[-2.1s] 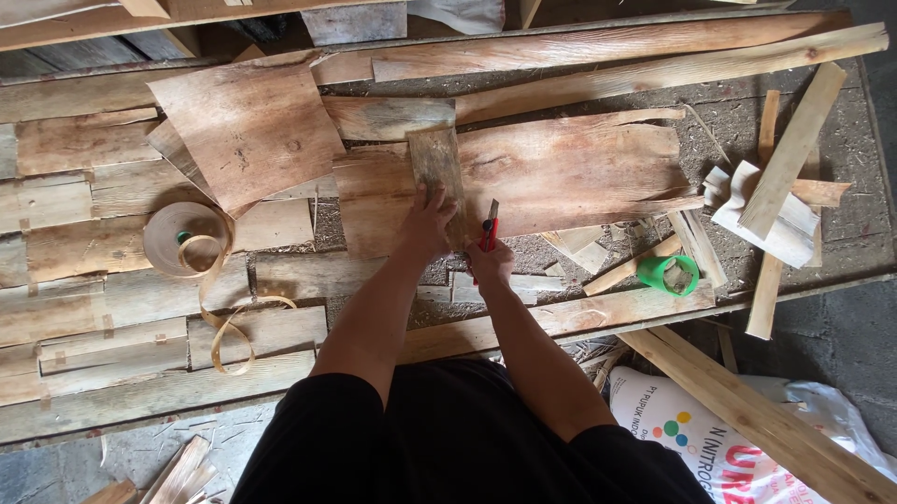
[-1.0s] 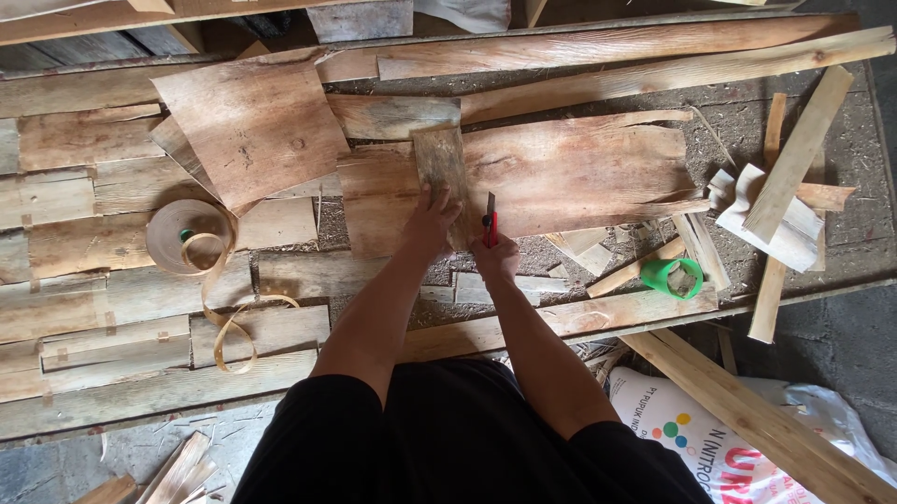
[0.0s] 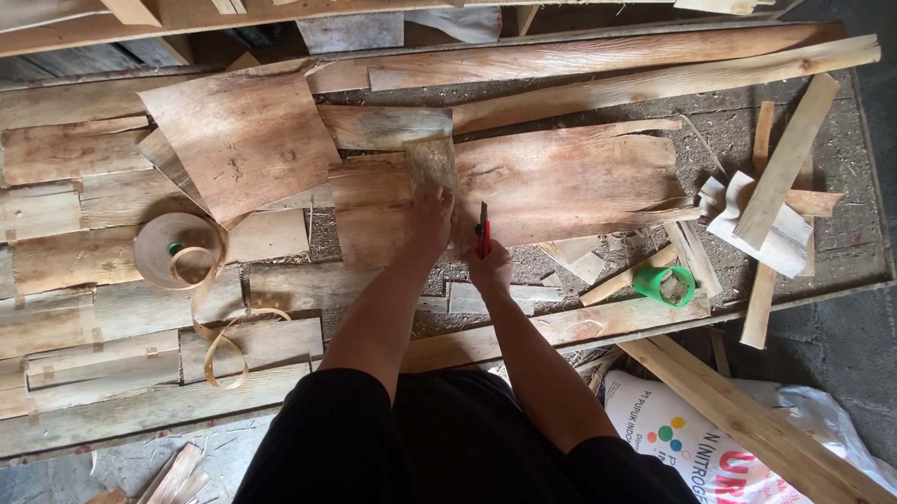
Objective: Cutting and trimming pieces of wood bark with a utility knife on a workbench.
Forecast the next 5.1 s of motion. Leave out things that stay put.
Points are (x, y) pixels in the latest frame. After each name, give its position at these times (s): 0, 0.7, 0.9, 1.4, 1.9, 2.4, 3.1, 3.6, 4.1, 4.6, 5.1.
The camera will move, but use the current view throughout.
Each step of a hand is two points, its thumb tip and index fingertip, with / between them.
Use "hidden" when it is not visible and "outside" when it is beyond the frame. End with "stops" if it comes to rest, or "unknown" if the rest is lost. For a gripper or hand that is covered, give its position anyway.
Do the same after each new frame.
red utility knife: (482, 234) (454, 165) (451, 162) (451, 170) (457, 195) (463, 229) (468, 270) (462, 188) (449, 162) (451, 176) (460, 222)
left hand: (452, 243)/(451, 195) (436, 228)/(444, 182) (436, 231)/(445, 183) (435, 236)/(445, 180) (442, 217)/(450, 184) (451, 228)/(448, 184) (444, 221)/(451, 182) (442, 216)/(446, 184) (441, 218)/(444, 182) stops
right hand: (467, 251)/(475, 254) (461, 181)/(459, 155) (458, 176)/(455, 153) (459, 180)/(449, 164) (468, 208)/(456, 193) (471, 243)/(461, 225) (477, 294)/(467, 272) (469, 202)/(464, 184) (455, 171)/(449, 156) (462, 188)/(452, 173) (470, 238)/(460, 221)

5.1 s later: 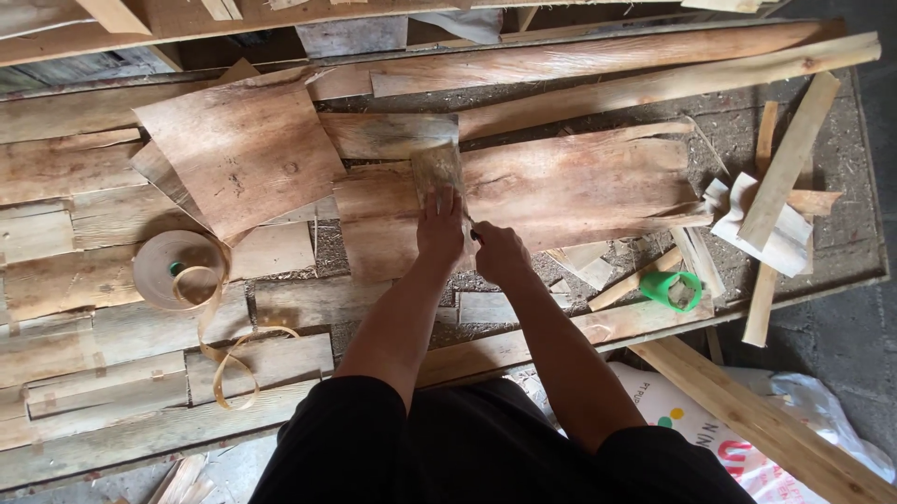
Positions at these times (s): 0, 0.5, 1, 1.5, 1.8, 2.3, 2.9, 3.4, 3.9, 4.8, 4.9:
red utility knife: (475, 232) (493, 279) (499, 247) (469, 176) (466, 174) (474, 212) (491, 268) (504, 296) (483, 173) (477, 205) (478, 214)
right hand: (486, 248)/(474, 231) (495, 290)/(485, 272) (501, 255)/(492, 245) (473, 189)/(469, 166) (475, 191)/(466, 175) (485, 226)/(471, 209) (494, 281)/(484, 267) (503, 303)/(489, 286) (480, 187)/(477, 163) (482, 222)/(470, 202) (479, 231)/(469, 212)

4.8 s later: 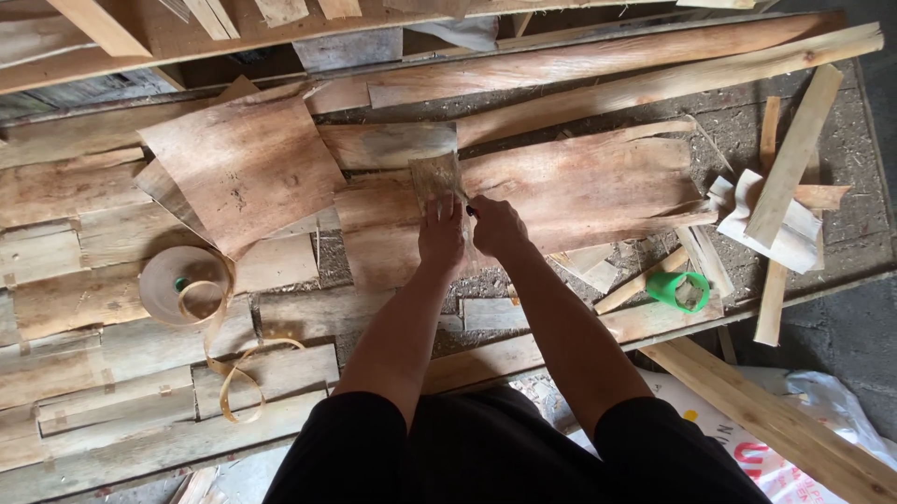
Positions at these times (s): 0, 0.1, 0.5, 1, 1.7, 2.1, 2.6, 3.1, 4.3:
red utility knife: (471, 209) (472, 217) (483, 241) (496, 287) (522, 322) (551, 329) stops
short grey-brown wooden plank: (437, 195) (437, 196) (444, 195) (444, 194) (430, 198) (361, 238) (338, 297) (339, 295) (331, 275)
long wide bark sheet: (521, 196) (521, 196) (521, 196) (521, 196) (521, 196) (521, 196) (534, 205) (549, 200) (548, 202)
left hand: (455, 235)/(457, 195) (456, 245)/(457, 200) (466, 241)/(461, 200) (467, 246)/(462, 198) (480, 261)/(469, 211) (417, 257)/(401, 243) (386, 341)/(350, 304) (384, 322)/(340, 287) (387, 282)/(392, 282)
right hand: (483, 224)/(471, 204) (481, 233)/(471, 215) (492, 257)/(482, 241) (502, 300)/(492, 285) (525, 316)/(523, 310) (525, 285)/(531, 261) (536, 256)/(526, 231) (558, 241)/(547, 234) (555, 159)/(528, 130)

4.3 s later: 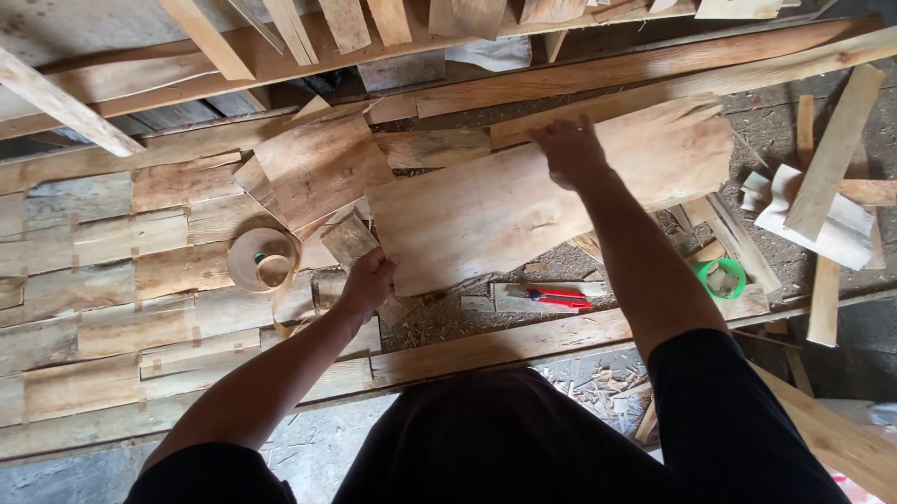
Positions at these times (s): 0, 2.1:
long wide bark sheet: (547, 193) (575, 184)
left hand: (399, 256)/(405, 259) (515, 185)/(499, 180)
right hand: (553, 156)/(528, 130) (509, 235)/(507, 198)

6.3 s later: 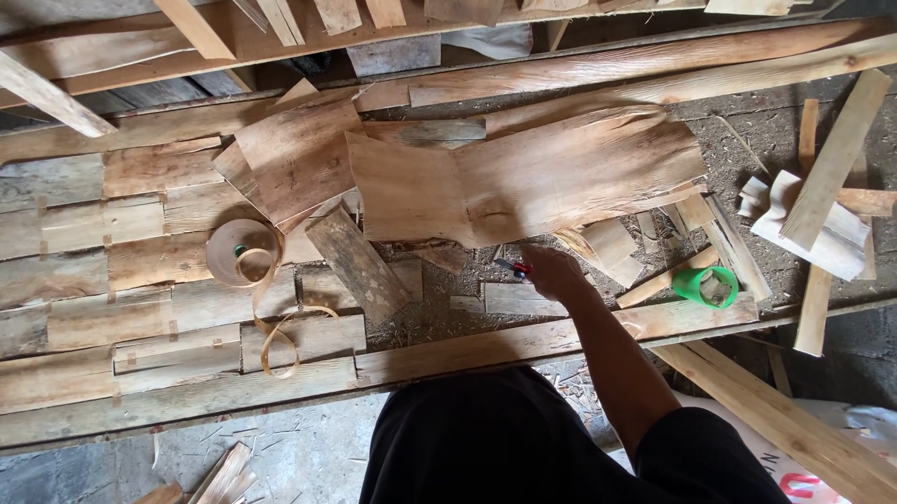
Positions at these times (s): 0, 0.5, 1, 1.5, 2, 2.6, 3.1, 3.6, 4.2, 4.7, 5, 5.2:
red utility knife: (520, 269) (518, 266) (504, 234) (488, 196) (490, 199) (449, 194) (439, 190) (436, 187) (438, 185) (445, 199) (448, 205) (448, 213)
long wide bark sheet: (526, 179) (526, 179) (526, 179) (532, 181) (527, 189) (509, 205) (502, 195) (496, 195) (490, 186) stops
right hand: (524, 276)/(530, 267) (523, 273)/(529, 266) (503, 245)/(514, 240) (488, 206)/(495, 192) (492, 213)/(496, 187) (454, 207)/(452, 186) (446, 203)/(442, 184) (447, 202)/(439, 180) (451, 197)/(442, 191) (458, 212)/(445, 200) (458, 219)/(449, 210) (459, 226)/(450, 216)

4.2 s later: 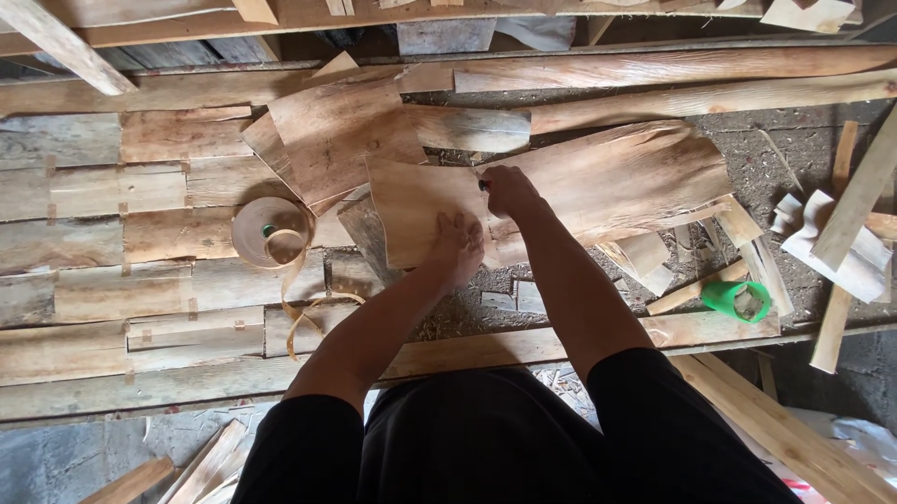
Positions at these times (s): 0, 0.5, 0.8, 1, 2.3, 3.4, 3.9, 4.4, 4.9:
red utility knife: (484, 183) (490, 199) (493, 206) (493, 214) (485, 182) (482, 195) (494, 234) (507, 257) (500, 255)
left hand: (465, 277)/(478, 232) (463, 276)/(473, 234) (462, 274)/(472, 236) (461, 274)/(474, 236) (465, 259)/(477, 232) (461, 276)/(472, 239) (463, 274)/(472, 239) (466, 267)/(484, 250) (466, 268)/(483, 248)
right hand: (496, 197)/(487, 190) (503, 214)/(490, 200) (503, 221)/(494, 210) (504, 229)/(495, 217) (491, 193)/(487, 172) (495, 214)/(484, 201) (507, 253)/(495, 238) (515, 270)/(509, 251) (509, 266)/(501, 249)

